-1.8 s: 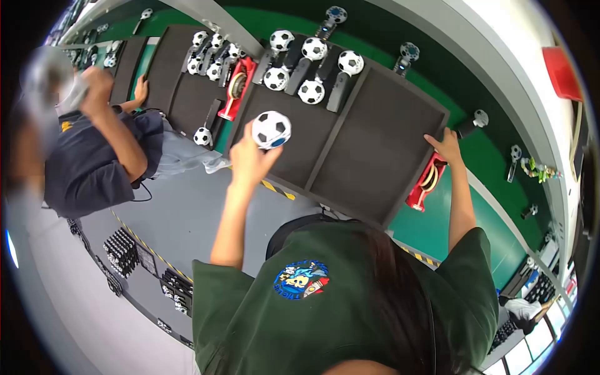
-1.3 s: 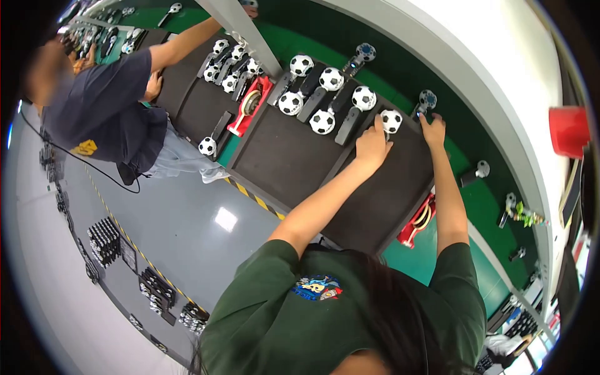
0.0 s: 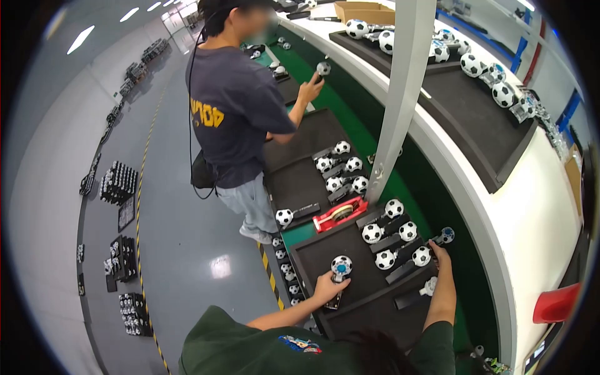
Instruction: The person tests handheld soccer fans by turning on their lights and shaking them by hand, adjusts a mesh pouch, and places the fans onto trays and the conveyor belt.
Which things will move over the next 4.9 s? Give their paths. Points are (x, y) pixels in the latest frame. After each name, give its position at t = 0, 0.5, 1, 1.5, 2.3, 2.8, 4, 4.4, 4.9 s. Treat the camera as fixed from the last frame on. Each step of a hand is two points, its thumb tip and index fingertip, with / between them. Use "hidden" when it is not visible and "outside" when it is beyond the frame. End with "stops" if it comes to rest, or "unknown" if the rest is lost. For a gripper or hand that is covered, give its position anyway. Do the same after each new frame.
soccer ball handheld fan: (338, 278) (333, 277) (347, 273) (351, 270) (350, 272) (348, 274) (319, 303) (296, 322) (293, 342)
soccer ball handheld fan: (441, 239) (450, 236) (366, 285) (367, 277) (366, 279) (364, 281) (340, 314) (323, 330) (319, 350)
left hand: (345, 279)/(337, 277) (344, 281)/(338, 278) (337, 282)/(343, 276) (332, 288)/(348, 278) (332, 288)/(349, 278) (333, 289)/(351, 279) (314, 310)/(334, 290) (299, 326)/(323, 304) (296, 342)/(321, 321)
right hand: (431, 243)/(432, 252) (447, 234)/(441, 233) (349, 301)/(358, 288) (352, 299)/(359, 283) (350, 300)/(358, 284) (351, 300)/(359, 283) (332, 325)/(344, 303) (319, 338)/(332, 316) (317, 354)/(329, 333)

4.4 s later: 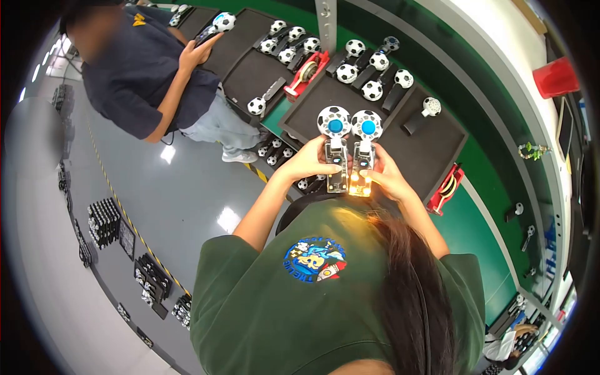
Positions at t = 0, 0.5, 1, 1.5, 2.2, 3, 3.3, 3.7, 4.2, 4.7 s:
soccer ball handheld fan: (335, 146) (344, 168) (347, 181) (348, 181) (343, 181) (215, 204) (289, 219) (286, 158) (322, 156) (348, 182)
soccer ball handheld fan: (364, 149) (374, 174) (375, 182) (374, 185) (374, 185) (546, 294) (523, 258) (555, 244) (510, 232) (488, 158)
left hand: (337, 171)/(345, 139) (345, 190)/(353, 158) (351, 209)/(361, 184) (350, 205)/(357, 176) (347, 205)/(355, 170) (150, 144)/(164, 125) (297, 148)/(301, 145) (307, 155)/(295, 144) (326, 162)/(321, 152) (351, 186)/(346, 176)
right hand: (363, 174)/(361, 146) (372, 194)/(368, 165) (375, 207)/(374, 176) (373, 207)/(373, 178) (371, 206)/(371, 179) (537, 262)/(534, 252) (535, 268)/(524, 240) (561, 262)/(559, 244) (518, 219)/(526, 209) (482, 150)/(485, 152)

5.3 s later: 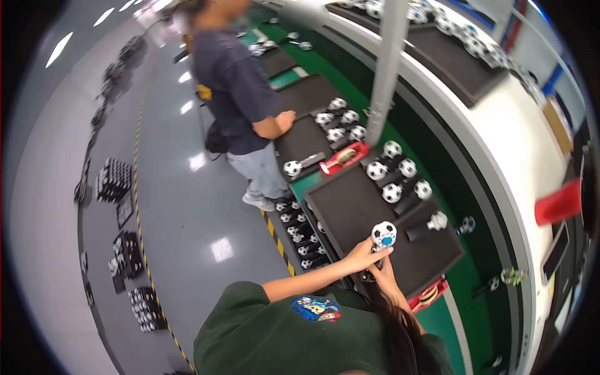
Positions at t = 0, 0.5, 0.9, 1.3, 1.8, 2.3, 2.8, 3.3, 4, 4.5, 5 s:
soccer ball handheld fan: (380, 246) (428, 251) (459, 210) (490, 276) stops
soccer ball handheld fan: (464, 227) (464, 227) (464, 227) (486, 235) (487, 249) (425, 218) (353, 169) (350, 162) (347, 164) (341, 172) (338, 181)
soccer ball handheld fan: hidden (406, 120) (406, 120) (406, 120) (406, 120) (406, 120) (406, 120) (410, 132) (358, 188) (365, 196) (360, 200)
left hand: (385, 252)/(381, 247) (352, 271)/(355, 265) (350, 274)/(354, 268) (350, 271)/(354, 264) (354, 266)/(354, 265) (386, 239)/(388, 239) (354, 202)/(351, 195) (355, 200)/(350, 194) (353, 203)/(350, 195) (349, 206)/(348, 196) (339, 216)/(346, 203)
right hand: (370, 265)/(373, 252) (431, 256)/(427, 259) (461, 213)/(454, 218) (465, 228)/(469, 231) (471, 252)/(468, 253) (398, 249)/(404, 245) (415, 149)/(413, 151) (403, 141)/(407, 143) (357, 210)/(360, 195) (362, 216)/(366, 201) (358, 221)/(361, 201)

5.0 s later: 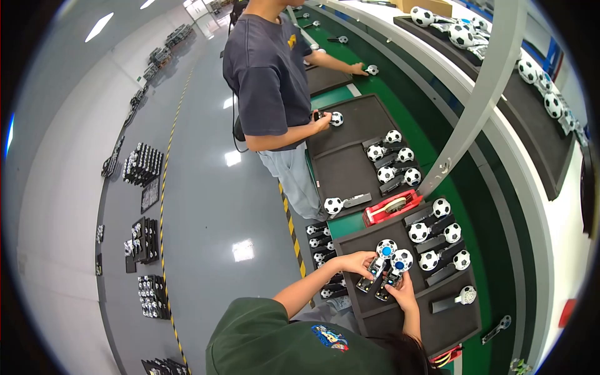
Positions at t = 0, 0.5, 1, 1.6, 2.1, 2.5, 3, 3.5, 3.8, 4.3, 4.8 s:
soccer ball handheld fan: (379, 262) (380, 264) (377, 264) (375, 268) (376, 270) (376, 281) (374, 292) (364, 286) (344, 283) (259, 339) (287, 296)
soccer ball handheld fan: (396, 272) (398, 271) (397, 272) (395, 274) (392, 278) (392, 290) (391, 295) (389, 294) (386, 318) outside (479, 372)
left hand: (370, 277)/(380, 264) (370, 277)/(381, 263) (371, 277)/(380, 262) (371, 279)/(380, 263) (370, 283)/(379, 266) (370, 290)/(375, 271) (365, 297)/(371, 278) (363, 294)/(365, 273) (356, 287)/(354, 271) (243, 277)/(250, 279) (305, 280)/(309, 275)
right hand: (387, 287)/(396, 265) (388, 286)/(396, 266) (387, 286)/(396, 266) (388, 285)/(395, 266) (383, 293)/(395, 272) (380, 300)/(394, 282) (378, 304)/(396, 289) (377, 302)/(392, 289) (387, 318)/(387, 307) unknown

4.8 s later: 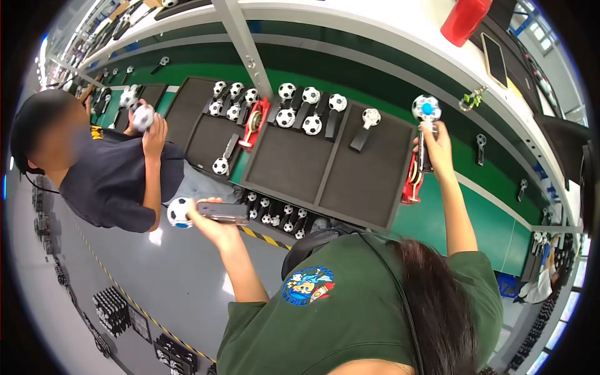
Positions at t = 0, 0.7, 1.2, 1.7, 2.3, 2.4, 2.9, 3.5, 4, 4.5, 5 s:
soccer ball handheld fan: (203, 213) (298, 208) (326, 170) (398, 97) (431, 108) stops
soccer ball handheld fan: (427, 127) (428, 113) (474, 144) stops
left hand: (212, 199)/(214, 196) (297, 204)/(297, 206) (324, 164)/(325, 161) (308, 162)/(294, 149) (307, 163)/(292, 150) (308, 163)/(292, 151) (309, 163)/(290, 151) (307, 179)/(293, 162) unknown
right hand: (423, 135)/(422, 133) (427, 116)/(425, 114) (334, 183)/(330, 173) (392, 96)/(387, 100) (364, 199)/(360, 200) (365, 198)/(361, 200) (365, 194)/(361, 201) (367, 195)/(363, 202) (366, 196)/(362, 203) stops

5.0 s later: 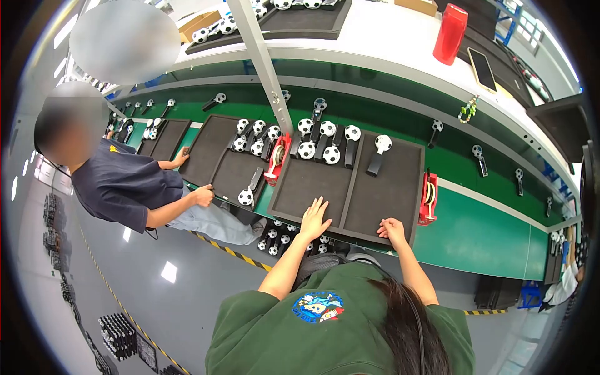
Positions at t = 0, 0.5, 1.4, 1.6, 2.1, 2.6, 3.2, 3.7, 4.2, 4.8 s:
left hand: (330, 221)/(326, 201) (329, 221)/(326, 202) (329, 221)/(331, 206) (392, 233)/(398, 218) (497, 284)/(504, 275) (543, 272)/(546, 265) (549, 259)/(550, 254) (550, 260)/(550, 254) (560, 263)/(561, 259) (560, 263)/(561, 258)
right hand: (384, 220)/(381, 225) (384, 221)/(381, 225) (398, 243)/(395, 244) (430, 267)/(426, 267) (491, 307)/(491, 305) (541, 298)/(540, 297) (563, 264)/(563, 267) stops

